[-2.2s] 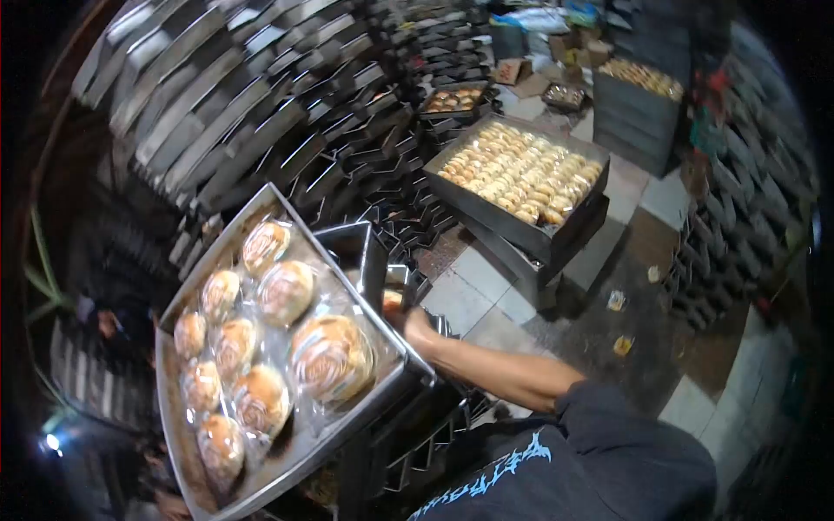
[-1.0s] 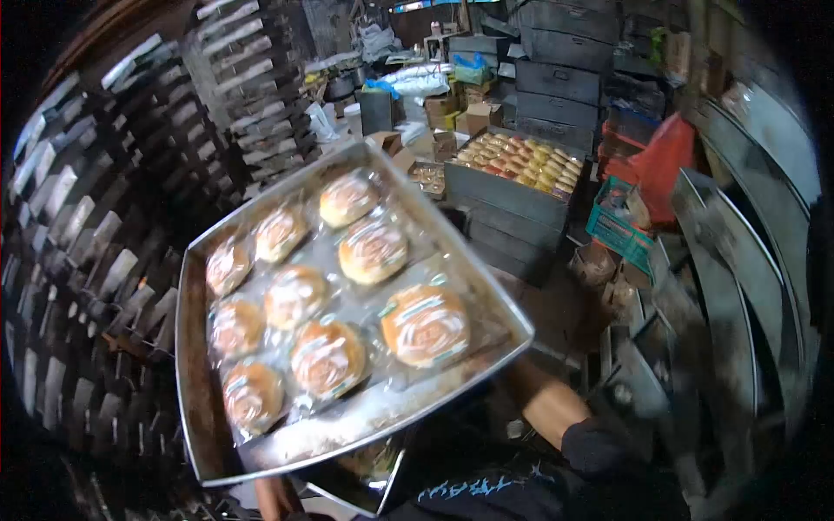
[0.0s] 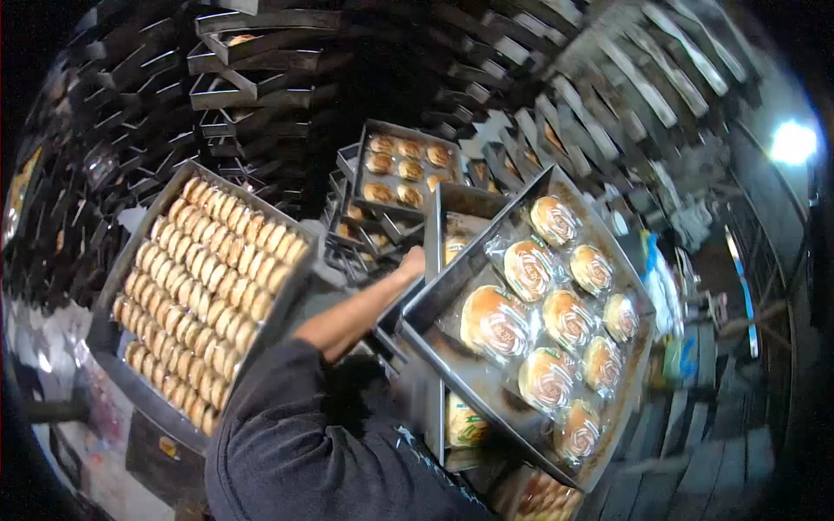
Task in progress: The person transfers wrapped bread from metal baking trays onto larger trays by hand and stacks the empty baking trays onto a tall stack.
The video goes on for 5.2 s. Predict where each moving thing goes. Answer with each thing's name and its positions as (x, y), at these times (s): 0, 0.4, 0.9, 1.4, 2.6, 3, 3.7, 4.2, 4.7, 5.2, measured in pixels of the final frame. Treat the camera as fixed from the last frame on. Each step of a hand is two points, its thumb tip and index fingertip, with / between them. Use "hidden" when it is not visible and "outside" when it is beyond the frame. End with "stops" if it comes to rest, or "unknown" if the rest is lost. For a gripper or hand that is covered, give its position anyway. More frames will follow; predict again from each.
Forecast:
square metal baking tray with nine round marks: (547, 326) (519, 178) (451, 138) (448, 111) (282, 260) (277, 239) stops
metal tray of green-topped buns: (459, 391) (461, 232) (389, 92) (428, 120) stops
dark metal tray of buns: (401, 326) (402, 189) hidden hidden (390, 141) stops
wrapped round bun: (494, 322) (476, 167) (408, 123) (416, 79) (304, 348) (277, 292) (105, 386) (123, 360) (138, 356) (223, 297)
wrapped round bun: (528, 270) (492, 122) (426, 91) (435, 58) (256, 317) (245, 259) (229, 275) (115, 297) (160, 300) (213, 245)
wrapped round bun: (554, 220) (506, 94) (444, 79) (442, 59) (216, 275) (221, 244) stops
wrapped round bun: (568, 319) (532, 167) (462, 126) (456, 98) (278, 256) (275, 232) stops
wrapped round bun: (590, 268) (543, 130) (476, 99) (470, 82) (239, 231) (246, 211) stops
wrapped round bun: (620, 317) (575, 168) (507, 119) (502, 108) (266, 184) (274, 173) stops
wrapped round bun: (602, 363) (571, 204) (497, 144) (492, 124) (309, 207) (306, 195) stops
wrapped round bun: (547, 378) (529, 219) (455, 165) (447, 125) (329, 282) (317, 261) stops
wrapped round bun: (576, 431) (564, 257) (487, 175) (483, 148) (354, 239) (340, 220) (332, 222) stops
left hand: (444, 252)/(439, 255) (410, 133)/(404, 136) (379, 107)/(376, 113) (387, 63)/(386, 66) (267, 367)/(248, 359) (293, 290)/(254, 291) (112, 382)/(98, 385) (119, 349)/(124, 354) (133, 347)/(131, 350) (226, 313)/(200, 298)
right hand: (564, 405)/(546, 400) (551, 223)/(536, 228) (525, 145)/(515, 154) (522, 138)/(512, 143) (364, 268)/(359, 268) (361, 231)/(370, 231) (241, 294)/(227, 258) (108, 303)/(126, 273) (151, 300)/(176, 272) (356, 228)/(375, 216)

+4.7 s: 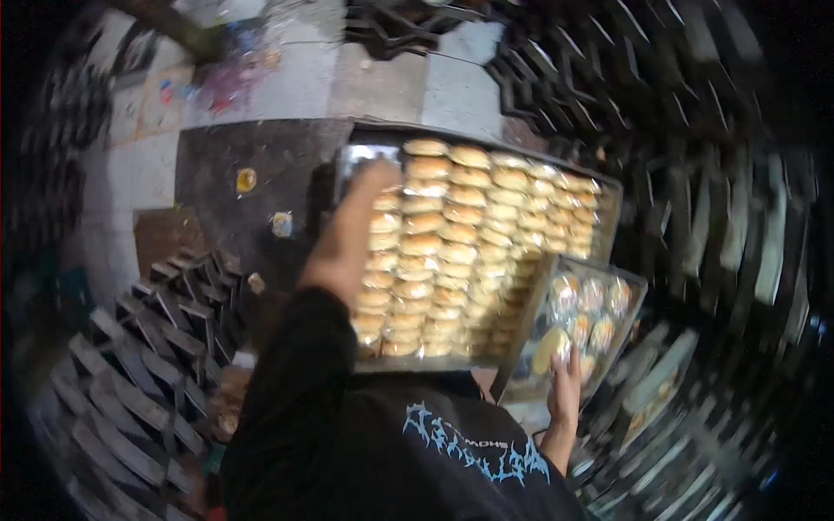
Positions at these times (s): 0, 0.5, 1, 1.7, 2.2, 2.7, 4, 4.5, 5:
square metal baking tray with nine round marks: (573, 332) (573, 332) (574, 336) (542, 341) (551, 336) stops
wrapped round bun: (383, 180) (563, 403) (538, 389) (488, 395) (508, 402) (408, 263) hidden hidden hidden
wrapped round bun: (551, 350) (595, 367) (559, 357) (505, 356) (518, 369) (509, 360) (383, 164) stops
wrapped round bun: (564, 293) (564, 293) (560, 298) (528, 286) (518, 296) (518, 296) (518, 296) (518, 296) (549, 324)
wrapped round bun: (580, 330) (580, 330) (577, 332) (527, 343) (533, 344) stops
wrapped round bun: (592, 294) (592, 294) (588, 296) (564, 296) stops
wrapped round bun: (619, 297) (619, 297) (618, 298) (591, 309) (600, 294) stops
wrapped round bun: (602, 333) (602, 333) (604, 333) (570, 346) (584, 335) stops
wrapped round bun: (559, 366) (559, 366) (561, 370) (520, 380) (529, 380) (538, 380) stops
wrapped round bun: (590, 370) (590, 370) (584, 366) (546, 378) (568, 372) stops
left hand: (394, 173)/(379, 159) (553, 411)/(561, 390) (602, 296)/(602, 280) (522, 413)/(519, 411) (525, 397)/(514, 388) (420, 283)/(397, 238) (356, 189)/(355, 198) (370, 156)/(367, 156) (356, 158)/(358, 149)
right hand: (553, 350)/(570, 336) (592, 402)/(598, 402) (549, 393)/(549, 387) (605, 292)/(604, 285) (564, 374)/(570, 359) (496, 376)/(514, 350) (364, 160)/(366, 158) (537, 336)/(554, 324) (534, 340)/(559, 315)

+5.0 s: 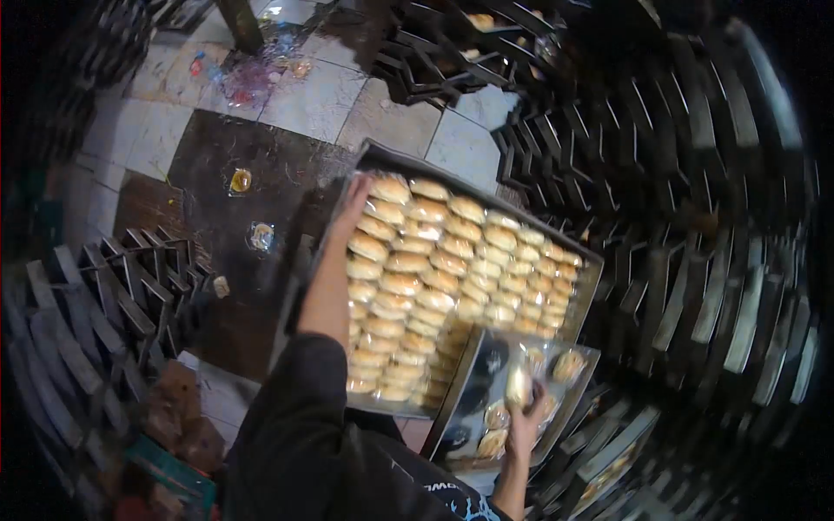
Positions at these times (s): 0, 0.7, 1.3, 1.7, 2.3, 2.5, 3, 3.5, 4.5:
wrapped round bun: (519, 384) (389, 178) (398, 172) stops
wrapped round bun: (499, 409) (499, 409) (499, 409) (499, 409) (494, 401) (481, 393) (385, 340) (332, 306) hidden
wrapped round bun: (534, 361) (534, 361) (534, 361) (534, 361) (534, 361) (534, 361) (534, 361) (534, 361) (517, 366)
left hand: (367, 176)/(368, 170) (355, 160)/(358, 161) (369, 158)/(385, 169) (363, 178)/(365, 185) (509, 435)/(496, 420) (507, 420)/(481, 415) (334, 371)/(306, 353) (351, 395)/(348, 371) (345, 329)/(327, 318)
right hand: (505, 394)/(534, 372) (376, 178)/(393, 160) (440, 252)/(441, 245) (495, 387)/(496, 378) (546, 418)/(555, 409) (515, 427)/(515, 417) (388, 394)/(406, 371) (296, 315)/(317, 298) (523, 377)/(537, 371)

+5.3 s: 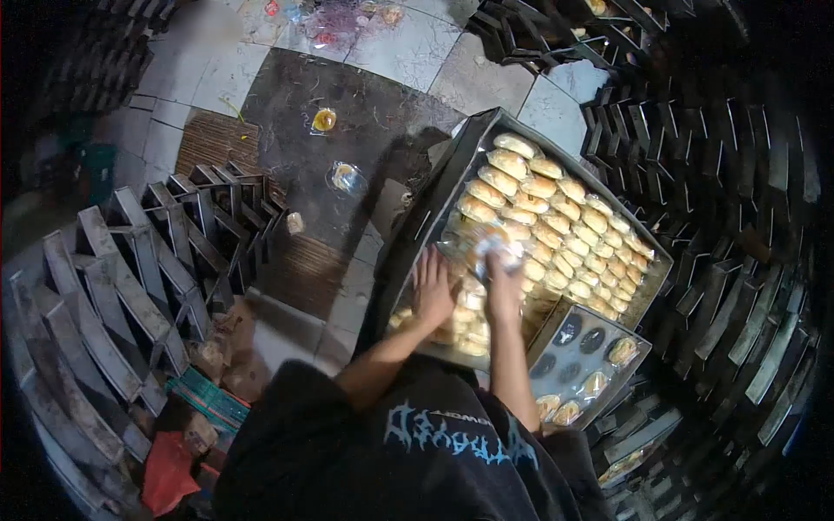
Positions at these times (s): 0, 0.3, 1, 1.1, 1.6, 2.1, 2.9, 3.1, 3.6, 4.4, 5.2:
wrapped round bun: (493, 250) (433, 244) hidden hidden hidden hidden hidden hidden hidden hidden hidden
wrapped round bun: (623, 350) (623, 350) (623, 350) (631, 336) (609, 343) (513, 182) (464, 179) hidden hidden hidden hidden
wrapped round bun: (596, 383) (596, 383) (596, 383) (596, 383) (596, 383) (596, 383) (596, 383) (596, 383) (597, 369) (572, 323) (561, 174)
left hand: (463, 278)/(446, 248) (434, 289)/(432, 266) (548, 347)/(546, 330) (568, 383)/(569, 368) (564, 337)/(559, 316) (518, 211)/(495, 183) (480, 251)/(479, 233) (510, 190)/(501, 182) (569, 356)/(569, 338) (581, 318)/(575, 297) (528, 154)/(508, 127)
right hand: (496, 249)/(512, 243) (440, 242)/(435, 227) (636, 368)/(641, 366) (643, 354)/(651, 354) (633, 355)/(640, 343) (527, 174)/(543, 176) (500, 182)/(498, 181) (577, 337)/(578, 331) (605, 374)/(612, 367) (587, 331)/(590, 325) (576, 172)/(563, 162)

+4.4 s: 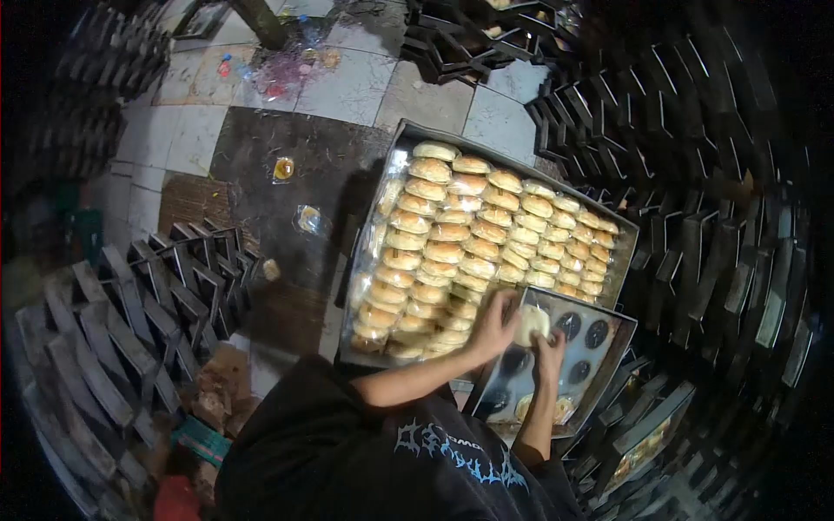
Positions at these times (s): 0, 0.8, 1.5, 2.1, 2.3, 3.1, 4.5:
wrapped round bun: (530, 326) (471, 176) (429, 158) (396, 189) hidden hidden hidden
wrapped round bun: (526, 408) (526, 408) (526, 408) (526, 408) (526, 408) (537, 402) (375, 328)
left hand: (519, 313)/(510, 293) (442, 166)/(421, 145) (457, 227)/(450, 194) (411, 188)/(407, 185) (437, 153)/(421, 157) (550, 422)/(560, 405) (372, 328)/(371, 316)
right hand: (541, 328)/(547, 322) (474, 167)/(463, 161) (428, 147)/(450, 156) (432, 200)/(432, 193) (512, 368)/(514, 363) (567, 412)/(594, 411) (427, 360)/(431, 331)

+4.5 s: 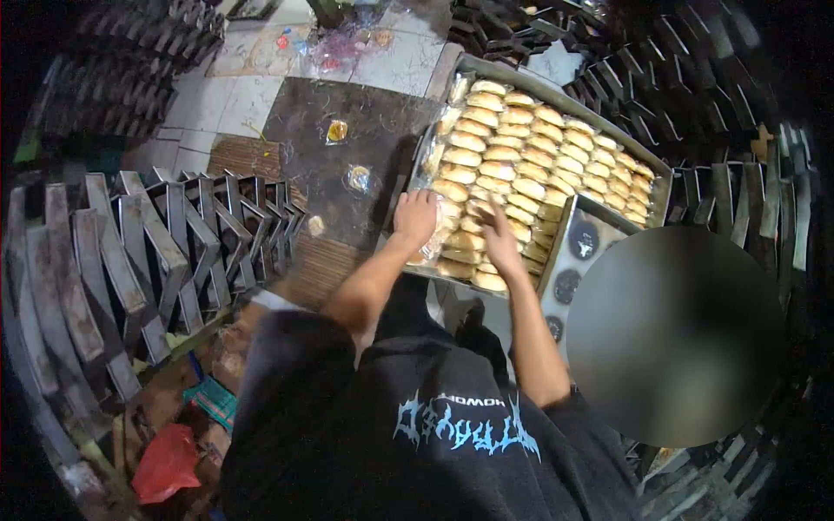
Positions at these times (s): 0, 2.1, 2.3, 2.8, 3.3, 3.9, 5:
left hand: (433, 203)/(432, 192) outside (115, 504)/(115, 509) unknown

